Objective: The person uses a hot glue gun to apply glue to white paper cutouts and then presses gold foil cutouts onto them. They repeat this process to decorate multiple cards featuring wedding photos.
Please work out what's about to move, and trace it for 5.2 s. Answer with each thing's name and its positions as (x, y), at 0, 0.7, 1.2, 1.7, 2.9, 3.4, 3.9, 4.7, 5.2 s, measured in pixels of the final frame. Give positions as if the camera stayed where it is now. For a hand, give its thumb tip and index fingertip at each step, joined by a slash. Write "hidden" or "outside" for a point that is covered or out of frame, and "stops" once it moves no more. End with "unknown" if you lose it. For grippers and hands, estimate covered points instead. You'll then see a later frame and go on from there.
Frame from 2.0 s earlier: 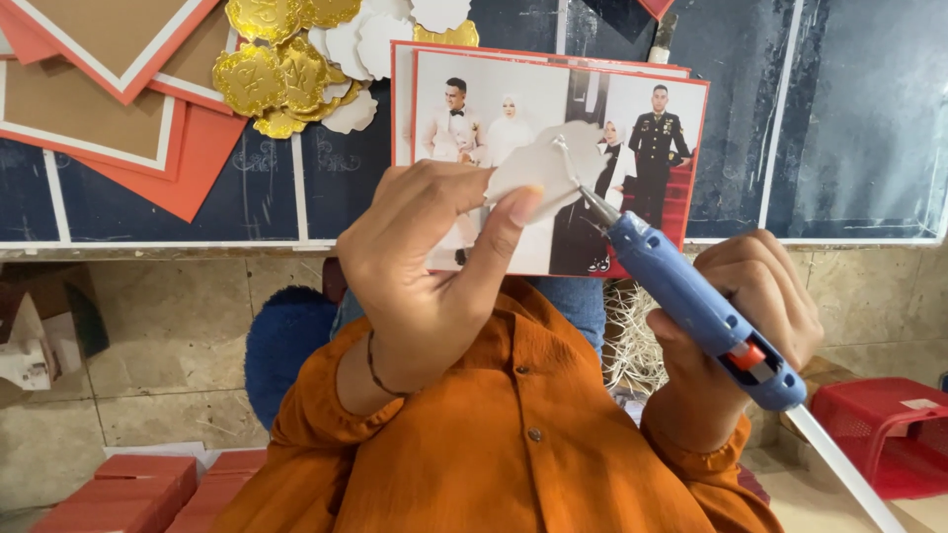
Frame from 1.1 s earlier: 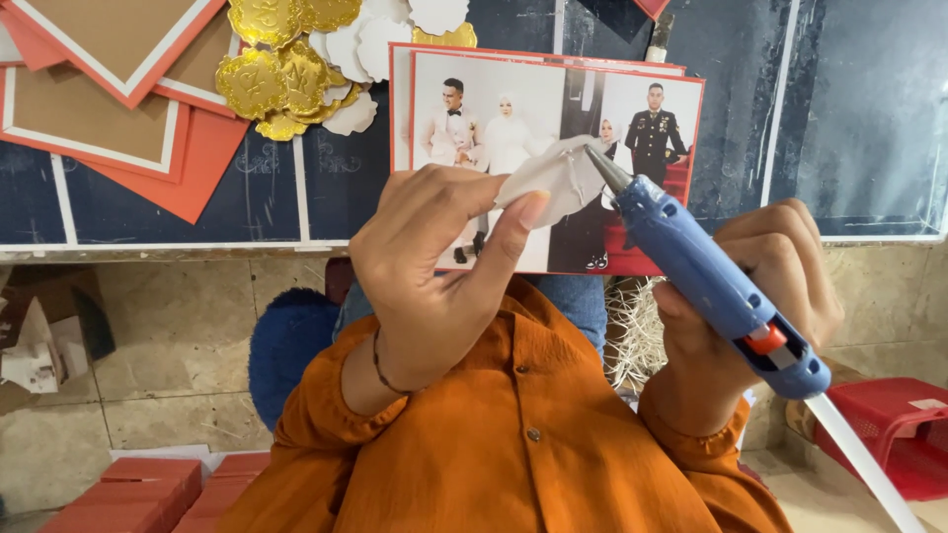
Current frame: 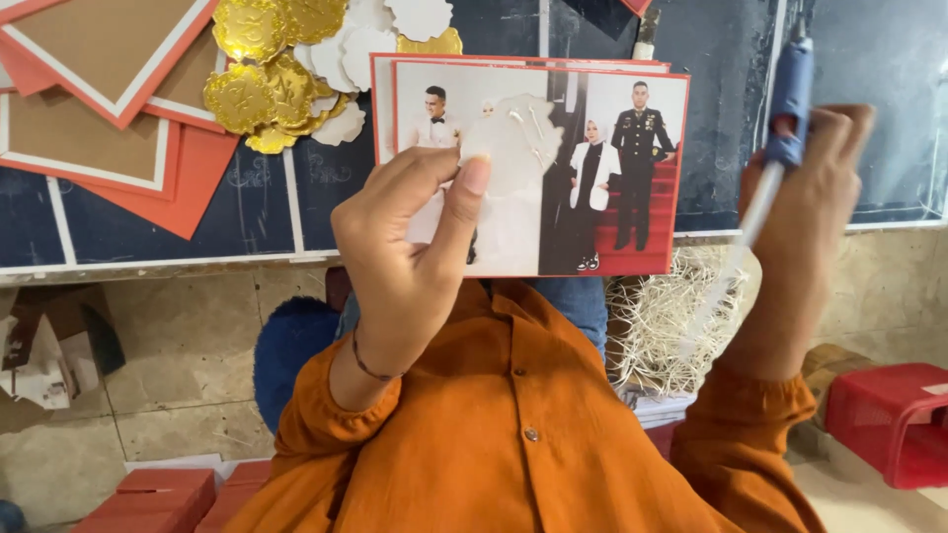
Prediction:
blue hot glue gun: (789, 101) (729, 110) stops
gold foil seal with white back: (511, 142) (546, 146) (575, 155) (552, 168) (541, 172) (539, 171) (568, 173) (602, 176) hidden
red-bordered wedding photo card: (539, 169) (539, 169) (539, 169) (539, 169) (539, 169) (539, 169) (539, 169) (605, 171) outside
left hand: (480, 169)/(479, 184) (528, 177)/(510, 173) (520, 159)/(505, 146) (516, 164)/(500, 183) (516, 174)/(489, 193) (522, 180)/(481, 196) (740, 158)/(742, 12) (226, 23)/(235, 3) (239, 39)/(186, 28)
right hand: (786, 159)/(805, 135) (527, 217)/(554, 181) (596, 165)/(608, 176) (575, 176)/(585, 185) (565, 179)/(585, 203) (564, 177)/(599, 171) (688, 166)/(685, 140) (721, 168)/(724, 167) outside

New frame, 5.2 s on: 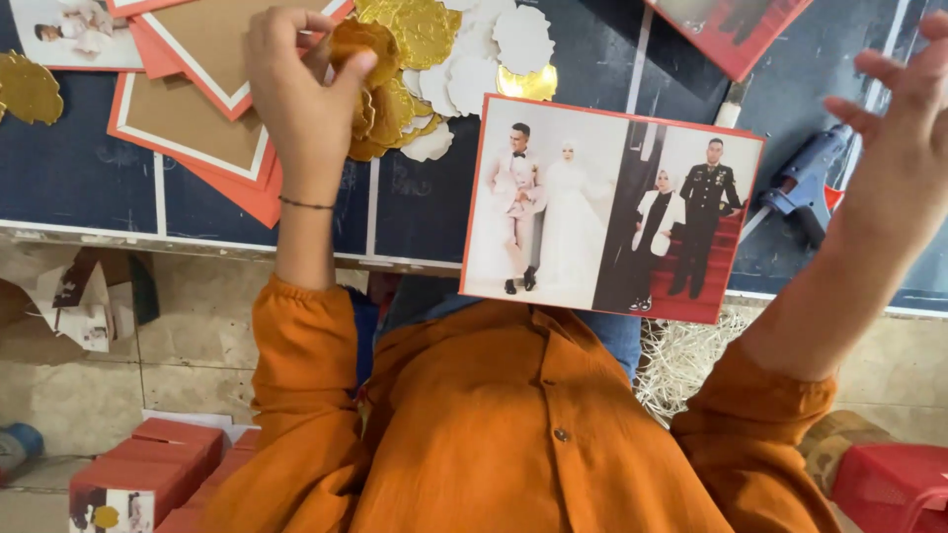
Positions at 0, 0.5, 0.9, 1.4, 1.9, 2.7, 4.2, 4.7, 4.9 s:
blue hot glue gun: (804, 178) (804, 178) (804, 178) (804, 178) (896, 218) (930, 259) (783, 332) (764, 339) (761, 342)
gold foil seal with white back: (360, 53) (546, 218) (686, 252) (731, 292) (820, 379) (832, 386) (700, 250) (681, 231) (671, 225)
left hand: (365, 50)/(326, 37) (537, 178)/(537, 167) (696, 296)/(665, 249) (716, 294)/(702, 295) (805, 376)/(799, 365) (817, 386)/(789, 377) (684, 264)/(658, 264) (664, 248)/(645, 246) (651, 240)/(635, 240)
right hand: (936, 58)/(920, 29) (676, 235)/(664, 215) (684, 276)/(699, 277) (821, 217)/(862, 176) (848, 249)/(893, 224) (835, 294)/(896, 262) (759, 363)/(776, 336) (733, 358)/(762, 342) (731, 364)/(761, 344)

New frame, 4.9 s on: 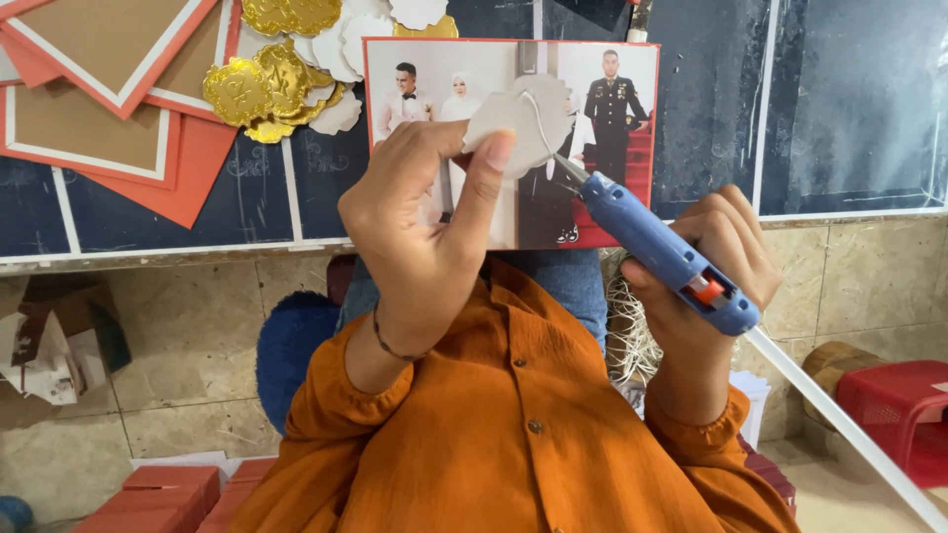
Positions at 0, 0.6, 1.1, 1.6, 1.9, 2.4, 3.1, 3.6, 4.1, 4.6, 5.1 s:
blue hot glue gun: (664, 249) (678, 215) (668, 234) (743, 76) (721, 79) stops
gold foil seal with white back: (520, 126) (533, 137) (518, 119) (524, 103) (529, 110) (544, 102) (535, 137) (519, 142) stops
left hand: (499, 143)/(495, 152) (513, 152)/(505, 165) (496, 134)/(490, 141) (493, 124)/(498, 135) (507, 134)/(488, 122) (490, 135)/(482, 139) (494, 131)/(479, 157) (485, 135)/(463, 159) stops
right hand: (629, 271)/(670, 254) (639, 244)/(678, 235) (641, 248)/(672, 234) (736, 131)/(763, 98) (747, 103)/(758, 70) (579, 121)/(597, 136) (559, 142)/(574, 155) (543, 146)/(561, 163) (536, 150)/(562, 170) stops

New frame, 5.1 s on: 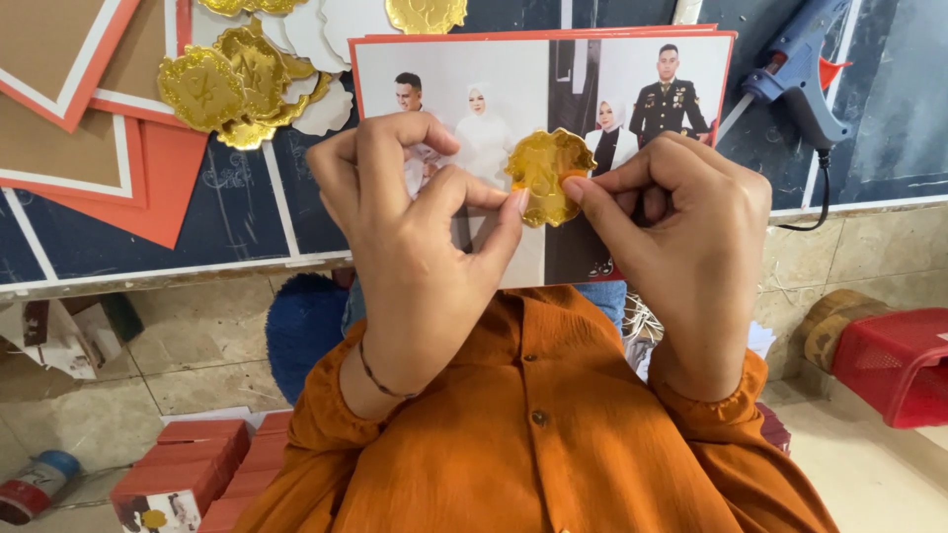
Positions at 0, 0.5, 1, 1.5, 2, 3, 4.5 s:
blue hot glue gun: (800, 68) (800, 68) (800, 68) (800, 68) (800, 68) (800, 68) outside
gold foil seal with white back: (550, 176) (548, 176) (574, 155) (591, 140) (619, 134) hidden hidden
gold foil seal with white back: hidden hidden hidden hidden (203, 2) (398, 157) (897, 416)
red-bordered wedding photo card: (544, 163) (544, 163) (556, 144) (581, 143) (606, 146) outside hidden
red-bordered wedding photo card: hidden hidden hidden (564, 165) (575, 165) (612, 164) (612, 164)
left hand: (518, 177)/(487, 210) (569, 148)/(505, 36) (692, 201)/outside outside (190, 7)/(207, 45) (332, 206)/(363, 162) (872, 416)/(857, 387)
right hand: (573, 174)/(605, 203) (573, 184)/(577, 172) (667, 157)/(718, 140) (719, 129)/(716, 138) (749, 127)/(764, 110) outside outside

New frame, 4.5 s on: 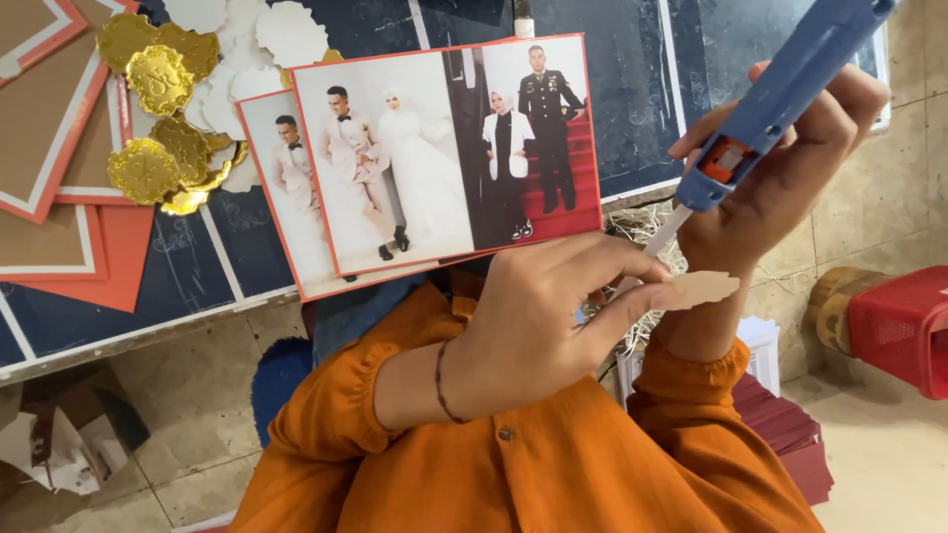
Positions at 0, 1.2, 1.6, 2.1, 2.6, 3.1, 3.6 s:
blue hot glue gun: (785, 89) (588, 228) (576, 219) (566, 225) (575, 223) (559, 203) (646, 165)
gold foil seal with white back: (690, 290) (430, 144) (422, 144) (409, 130) (386, 126) (386, 124) (382, 110)
left hand: (667, 294)/(661, 277) (398, 176)/(396, 174) (393, 179)/(385, 173) (380, 172)/(369, 169) (361, 167)/(346, 160) (361, 169)/(349, 162) (361, 151)/(347, 146)
right hand: (747, 144)/(743, 95) (567, 259)/(584, 213) (547, 237)/(571, 213) (533, 249)/(578, 224) (542, 252)/(587, 222) (525, 232)/(575, 213) (618, 193)/(650, 191)

